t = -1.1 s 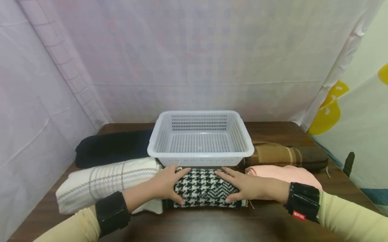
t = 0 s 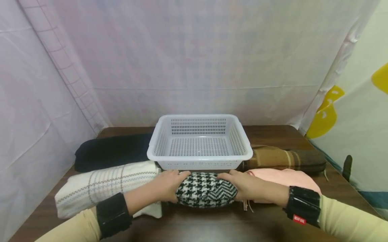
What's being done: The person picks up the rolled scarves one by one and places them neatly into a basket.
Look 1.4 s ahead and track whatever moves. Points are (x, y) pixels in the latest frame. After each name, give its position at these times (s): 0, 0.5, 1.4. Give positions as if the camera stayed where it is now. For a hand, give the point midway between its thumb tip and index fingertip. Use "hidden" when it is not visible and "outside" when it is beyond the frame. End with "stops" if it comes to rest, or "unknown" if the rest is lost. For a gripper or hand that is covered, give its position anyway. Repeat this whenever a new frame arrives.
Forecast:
black-and-white houndstooth scarf: (206, 190) (206, 184) (208, 155)
left hand: (182, 187) (181, 181) (182, 153)
right hand: (221, 186) (223, 181) (228, 151)

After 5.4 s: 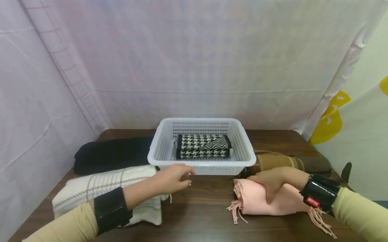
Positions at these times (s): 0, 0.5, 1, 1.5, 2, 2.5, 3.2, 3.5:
pink fringed scarf: (271, 198) (232, 198) (208, 203) (206, 201) (207, 201) (207, 200) (209, 187) (210, 160)
left hand: (192, 178) (195, 180) (191, 190) (190, 196) (186, 201) (186, 200) (187, 186) (188, 159)
right hand: (255, 194) (212, 191) (193, 193) (207, 195) (220, 195) (222, 194) (225, 181) (225, 153)

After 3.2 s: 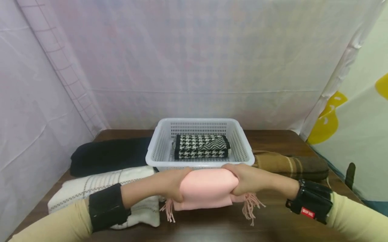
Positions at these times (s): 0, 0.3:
pink fringed scarf: (207, 188) (208, 161)
left hand: (186, 187) (186, 160)
right hand: (223, 182) (224, 154)

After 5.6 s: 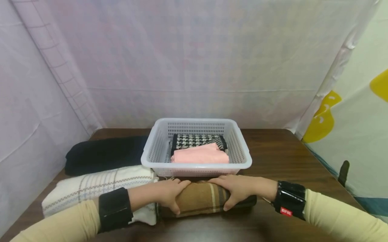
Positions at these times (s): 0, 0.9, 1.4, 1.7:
brown plaid scarf: (207, 198) (208, 197) (211, 195) (216, 189)
left hand: (183, 197) (175, 198) (174, 195) (171, 187)
right hand: (213, 195) (234, 191) (239, 191) (241, 184)

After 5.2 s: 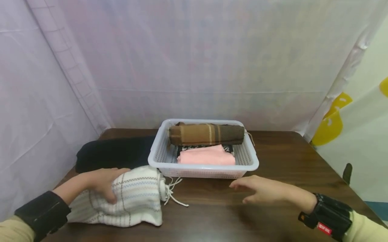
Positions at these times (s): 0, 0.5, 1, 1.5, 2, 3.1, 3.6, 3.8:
white plaid scarf: (116, 198) (140, 208) (192, 209) (217, 210) (216, 209) (215, 206) (215, 205) (214, 200)
left hand: (123, 187) (146, 194) (196, 195) (221, 198) (199, 199) (183, 197) (182, 193) (180, 187)
right hand: (235, 194) (241, 190) (240, 187) (233, 197) (238, 199) (241, 200) (243, 196) (243, 190)

